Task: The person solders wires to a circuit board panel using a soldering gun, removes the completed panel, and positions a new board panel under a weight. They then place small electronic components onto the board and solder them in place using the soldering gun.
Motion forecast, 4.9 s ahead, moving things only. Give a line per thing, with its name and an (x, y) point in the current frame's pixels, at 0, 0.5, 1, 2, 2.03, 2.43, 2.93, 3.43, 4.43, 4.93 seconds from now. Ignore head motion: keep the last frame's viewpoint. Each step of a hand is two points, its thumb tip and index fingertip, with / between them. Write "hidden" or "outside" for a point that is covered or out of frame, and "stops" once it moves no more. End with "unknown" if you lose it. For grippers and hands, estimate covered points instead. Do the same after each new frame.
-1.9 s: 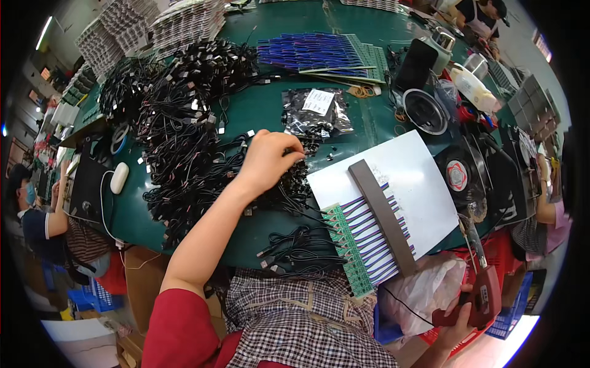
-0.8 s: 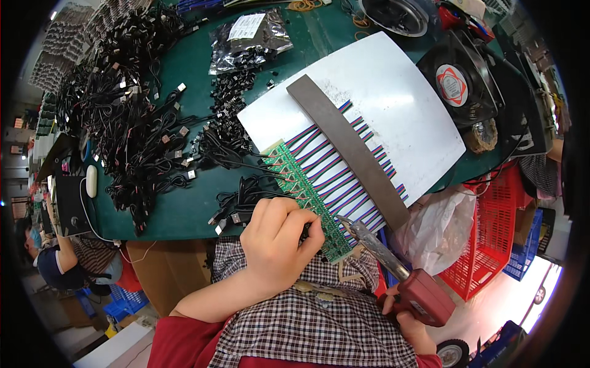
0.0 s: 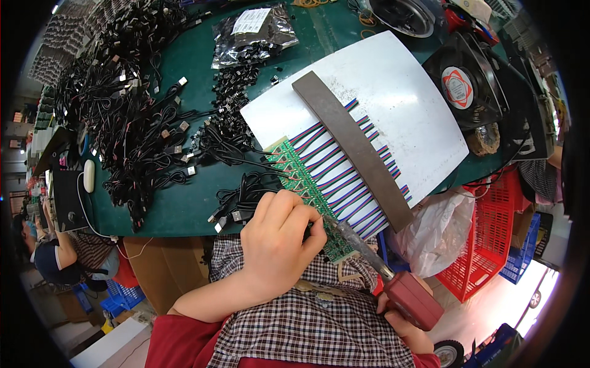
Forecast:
red soldering gun: (402, 290) (420, 289) (415, 291) (432, 279) (434, 278) (432, 275) (432, 272) (431, 280) (412, 294) (409, 293)
black USB cable: (308, 230) (298, 232) (307, 233) (280, 223) (279, 222) (267, 217) (267, 217) hidden hidden hidden
black USB cable: hidden hidden hidden hidden hidden (213, 112) (181, 101) (293, 231) (306, 234) (311, 238)
left hand: (311, 223)/(310, 219) (311, 223)/(311, 219) (315, 229)/(314, 225) (315, 231)/(316, 229) (315, 232)/(317, 229) (206, 115)/(208, 104) (193, 95)/(194, 96) (285, 232)/(287, 222) (314, 229)/(312, 229) (312, 226)/(312, 230)
right hand: (375, 316)/(395, 278) (393, 313)/(395, 288) (389, 320)/(393, 287) (410, 302)/(414, 279) (411, 303)/(417, 278) (411, 304)/(410, 274) (406, 303)/(404, 276) (407, 311)/(413, 272) (383, 317)/(398, 282) (375, 314)/(392, 286)

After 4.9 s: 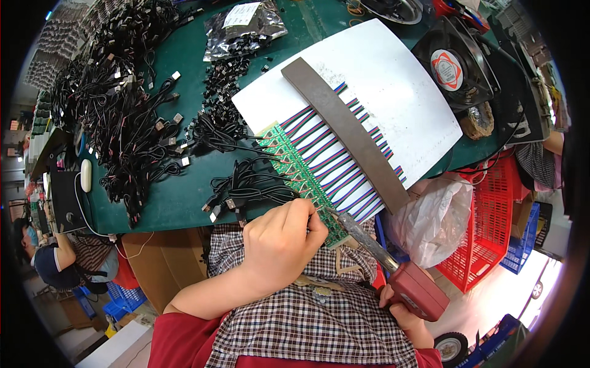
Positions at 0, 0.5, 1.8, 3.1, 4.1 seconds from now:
red soldering gun: (409, 282) (413, 282) (413, 282) (436, 261) hidden
black USB cable: (306, 225) (307, 225) (313, 222) (277, 217) (277, 217)
left hand: (306, 212)/(307, 215) (309, 214)/(305, 217) (315, 220)/(313, 216) (197, 154)/(200, 124) (201, 166)/(196, 153)
right hand: (376, 304)/(392, 274) (382, 308)/(400, 270) (385, 312)/(398, 272) (418, 293)/(421, 258) unknown

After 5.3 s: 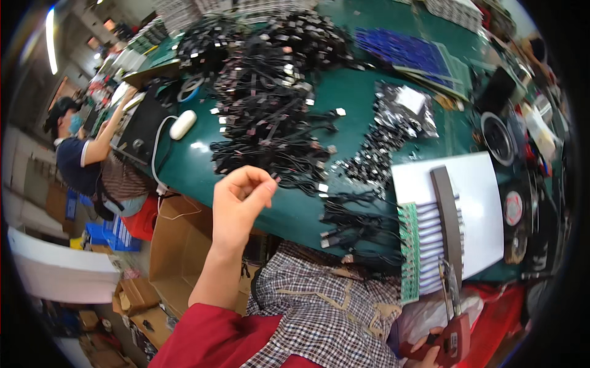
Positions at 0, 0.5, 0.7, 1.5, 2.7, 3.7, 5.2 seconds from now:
red soldering gun: hidden (431, 357) (424, 357) (428, 355) (426, 357) (415, 361) (452, 336)
black USB cable: (263, 181) (389, 282) (391, 280) (392, 265) hidden (386, 263) (376, 267)
left hand: (275, 187)/(275, 187) (395, 283)/(397, 284) (396, 279)/(398, 280) (392, 287)/(406, 280) unknown

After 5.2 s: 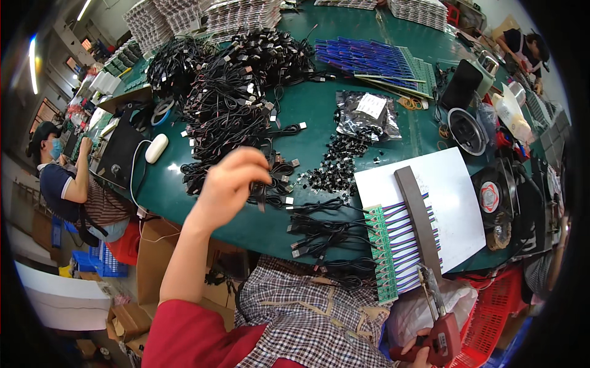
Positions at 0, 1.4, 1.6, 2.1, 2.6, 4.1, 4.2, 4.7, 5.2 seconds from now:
red soldering gun: (443, 328) (435, 344) (427, 351) (412, 359) (407, 359) (406, 360) (403, 362) (439, 349) (442, 337)
black USB cable: (261, 187) (344, 288) (356, 291) (360, 293) (360, 292) hidden (359, 294) (354, 286) (349, 279)
left hand: (244, 177)/(262, 172) (366, 288)/(367, 286) (373, 291)/(375, 290) stops
right hand: (425, 344)/(427, 327) (415, 363)/(415, 342) outside/(410, 347) outside/(394, 354) outside/(405, 348) outside/(402, 351) outside/(400, 351) (426, 359)/(425, 344) (425, 345)/(427, 331)

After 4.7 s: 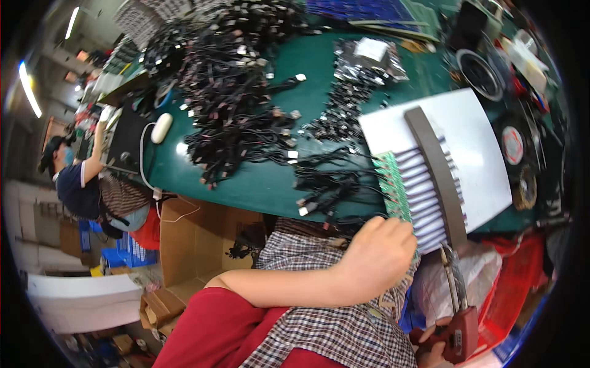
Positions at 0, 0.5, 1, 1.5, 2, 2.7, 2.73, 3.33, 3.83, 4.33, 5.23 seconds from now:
red soldering gun: (462, 324) (466, 309) (463, 311) (463, 314) (455, 325) (429, 336) (430, 336) (427, 338) (434, 339) (428, 339) (462, 328)
black USB cable: hidden (222, 138) (243, 157) (273, 143) (385, 245) (381, 260) (381, 260) (382, 261) (368, 234) (363, 234) hidden
left hand: (402, 256)/(401, 252) (236, 133)/(222, 122) (249, 158)/(251, 144) (282, 139)/(281, 135) (371, 257)/(391, 245) (380, 264)/(398, 254) (380, 264)/(398, 254) (380, 263)/(399, 254) (391, 262)/(400, 258) (393, 260)/(399, 260) (386, 273)/(403, 261)
right hand: (448, 335)/(448, 317) (447, 319)/(451, 301) (442, 325)/(447, 306) (441, 330)/(447, 311) (431, 347)/(437, 317) (402, 352)/(426, 324) (402, 352)/(425, 324) (401, 351)/(423, 326) (404, 357)/(430, 327) (400, 354)/(423, 327) (443, 349)/(448, 325)

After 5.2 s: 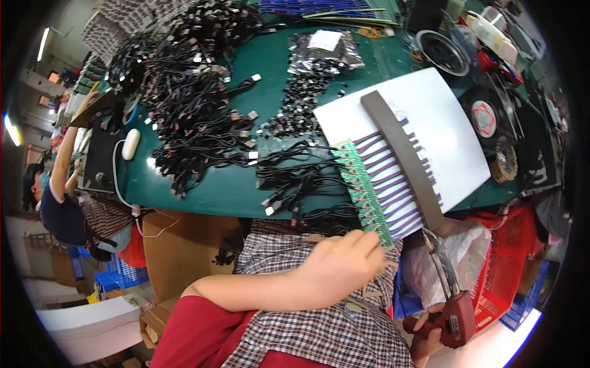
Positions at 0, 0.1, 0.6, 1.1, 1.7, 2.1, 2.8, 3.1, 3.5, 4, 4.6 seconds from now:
red soldering gun: (456, 308) (457, 310) (470, 293) (451, 215) (460, 193) (465, 196) (467, 194) (457, 201) (444, 217) (445, 218) (445, 205)
green circuit board panel with ribbon wires: (363, 194) (363, 194) (363, 196) (368, 195) (274, 255) (164, 267) (218, 257) hidden hidden hidden hidden
dark brown weight bar: (407, 157) (407, 157) (407, 157) (410, 153) (419, 141) stops
left hand: (363, 263)/(379, 249) (353, 260)/(373, 246) (344, 174)/(335, 127) (352, 170)/(343, 126) (237, 252)/(226, 240) (146, 280)/(143, 269) (203, 258)/(199, 253) (174, 184)/(170, 172) (383, 10)/outside (364, 4)/outside outside
right hand: (439, 331)/(441, 306) (437, 332)/(441, 306) (436, 278)/(452, 273) (434, 221)/(474, 207) (450, 204)/(480, 187) (453, 197)/(483, 184) (457, 204)/(485, 189) (448, 211)/(479, 197) (441, 224)/(462, 211) (440, 223)/(460, 208) (441, 217)/(463, 201)

